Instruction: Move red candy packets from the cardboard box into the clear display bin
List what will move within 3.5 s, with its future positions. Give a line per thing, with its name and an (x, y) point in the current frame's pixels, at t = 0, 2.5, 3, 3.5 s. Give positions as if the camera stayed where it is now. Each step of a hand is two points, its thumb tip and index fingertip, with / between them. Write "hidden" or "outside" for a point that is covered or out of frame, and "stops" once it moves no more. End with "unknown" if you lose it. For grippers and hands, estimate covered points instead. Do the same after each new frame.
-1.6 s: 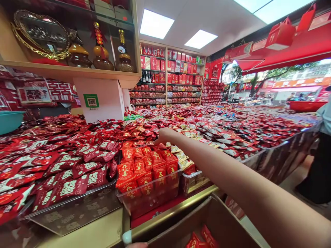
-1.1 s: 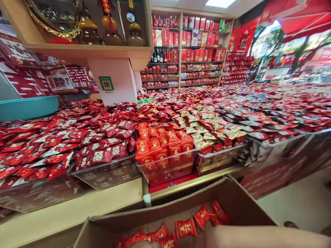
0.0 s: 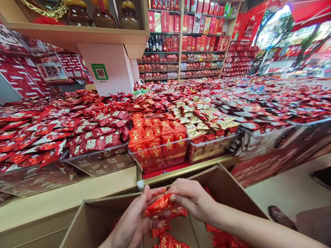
right hand: (171, 198)/(167, 204) (141, 114)/(138, 115) unknown

